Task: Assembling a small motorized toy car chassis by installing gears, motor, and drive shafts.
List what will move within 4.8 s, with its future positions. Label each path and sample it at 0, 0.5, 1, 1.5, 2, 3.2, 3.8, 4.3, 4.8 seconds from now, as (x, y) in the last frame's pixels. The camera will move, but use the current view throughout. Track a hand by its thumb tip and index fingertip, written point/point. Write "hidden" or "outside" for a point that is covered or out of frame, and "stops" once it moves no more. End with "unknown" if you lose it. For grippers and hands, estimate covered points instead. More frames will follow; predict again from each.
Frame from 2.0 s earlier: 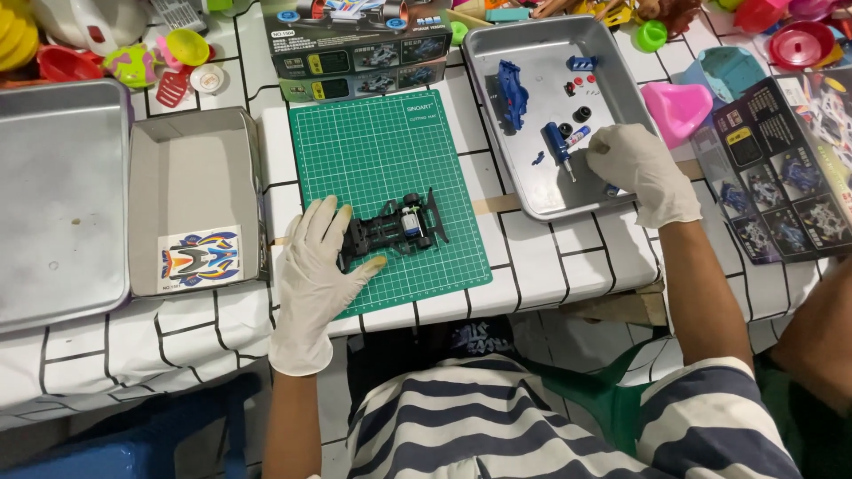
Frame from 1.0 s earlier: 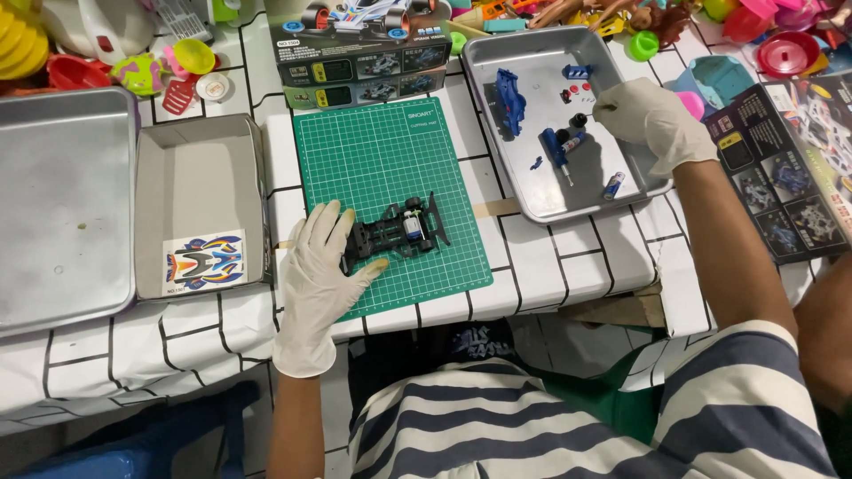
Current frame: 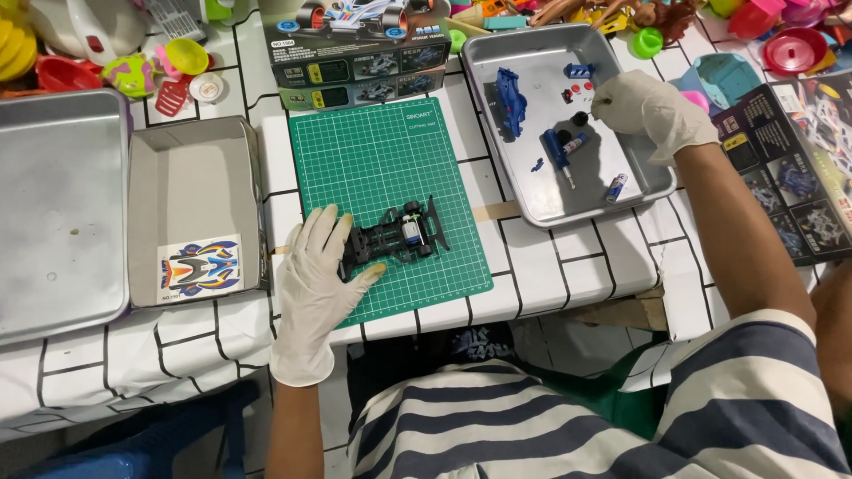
black toy car chassis: (393, 238) (393, 238) (393, 238) (393, 238) (393, 238) (393, 238) (406, 224) stops
thin metal axle: hidden hidden hidden hidden hidden (563, 138) hidden hidden (433, 258)
left hand: (386, 265)/(348, 218) (386, 264)/(348, 220) (387, 261)/(350, 215) (386, 266)/(348, 220) (384, 268)/(345, 222) (395, 290)/(352, 247) (422, 277)/(369, 239) (422, 276)/(371, 240) (407, 265)/(374, 236)
right hand: (600, 106)/(596, 111) (611, 104)/(607, 120) (601, 106)/(589, 113) (596, 112)/(581, 108) (622, 96)/(613, 83) (571, 164)/(572, 150) (450, 278)/(443, 256) (443, 279)/(439, 259) (446, 274)/(450, 265)

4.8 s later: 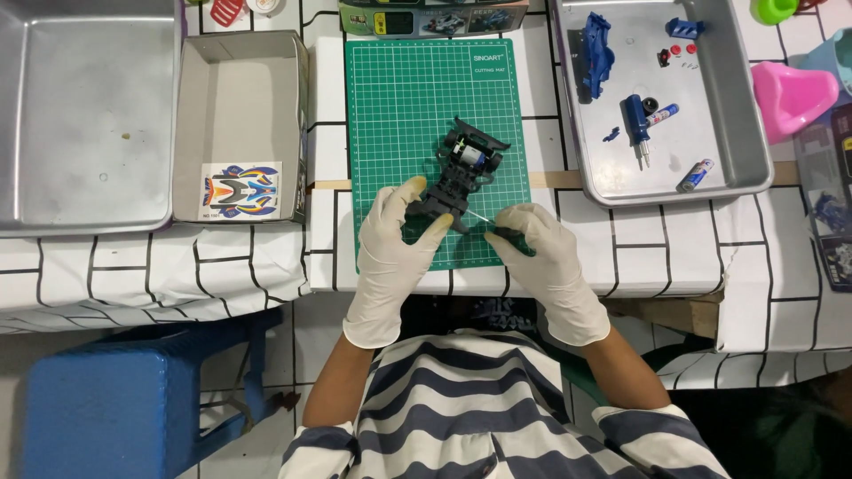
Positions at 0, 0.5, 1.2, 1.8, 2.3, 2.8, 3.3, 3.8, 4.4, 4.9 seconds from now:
black toy car chassis: (458, 178) (473, 173) (483, 174) (492, 183) (462, 184) (458, 198) (460, 194) (435, 208) (458, 249) (464, 254)
small black wheel: hidden (483, 223) hidden hidden (486, 220) hidden hidden hidden (419, 244) (427, 255)
small black wheel: (650, 105) (650, 105) (650, 105) (650, 105) (650, 105) (650, 105) (633, 108) (610, 113) (491, 204) (495, 210)
left hand: (451, 220)/(421, 182) (472, 211)/(444, 178) (465, 234)/(438, 207) (467, 243)/(446, 213) (482, 223)/(435, 174) (479, 236)/(417, 177) (475, 232)/(417, 175) (431, 226)/(421, 164) (414, 236)/(445, 220) (427, 245)/(445, 221)
right hand: (488, 235)/(495, 227) (490, 224)/(487, 217) (486, 238)/(500, 219) (492, 241)/(513, 230) (481, 221)/(497, 213) (557, 193)/(546, 179) (649, 112)/(643, 92) (617, 125)/(613, 96) (490, 212)/(497, 198) (491, 221)/(499, 207)

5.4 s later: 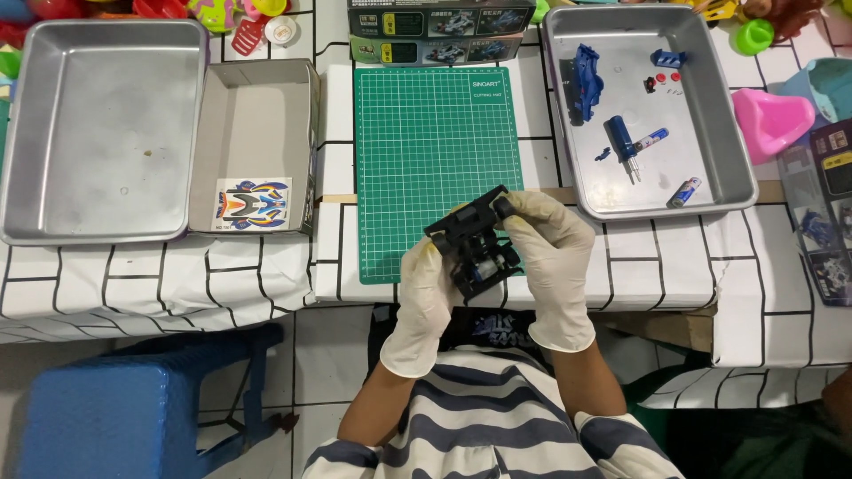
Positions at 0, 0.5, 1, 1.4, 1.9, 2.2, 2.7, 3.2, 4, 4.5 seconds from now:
black toy car chassis: (475, 243) (458, 225) (448, 217) (452, 209) (456, 211) (451, 211) (467, 212) stops
small black wheel: (503, 205) (467, 191) hidden hidden hidden (435, 182) stops
small blue plastic clip: (602, 154) (602, 154) (602, 154) (602, 154) (602, 154) (602, 154) (604, 149) (607, 142) (463, 202) (455, 220)
left hand: (441, 237)/(470, 213) (436, 227)/(437, 210) (441, 224)/(438, 205) (462, 250)/(416, 194) (442, 220)/(436, 202) (422, 213)/(418, 205) (418, 212)/(403, 200) (426, 211)/(417, 199) (468, 217)/(463, 185) (462, 240)/(456, 201)
right hand: (503, 213)/(512, 197) (456, 227)/(469, 178) (431, 249)/(456, 158) (432, 239)/(454, 165) (435, 239)/(455, 170) (420, 259)/(461, 139) (609, 148)/(603, 129) (591, 147)/(589, 132) (547, 151)/(542, 134) (564, 63)/(595, 77)

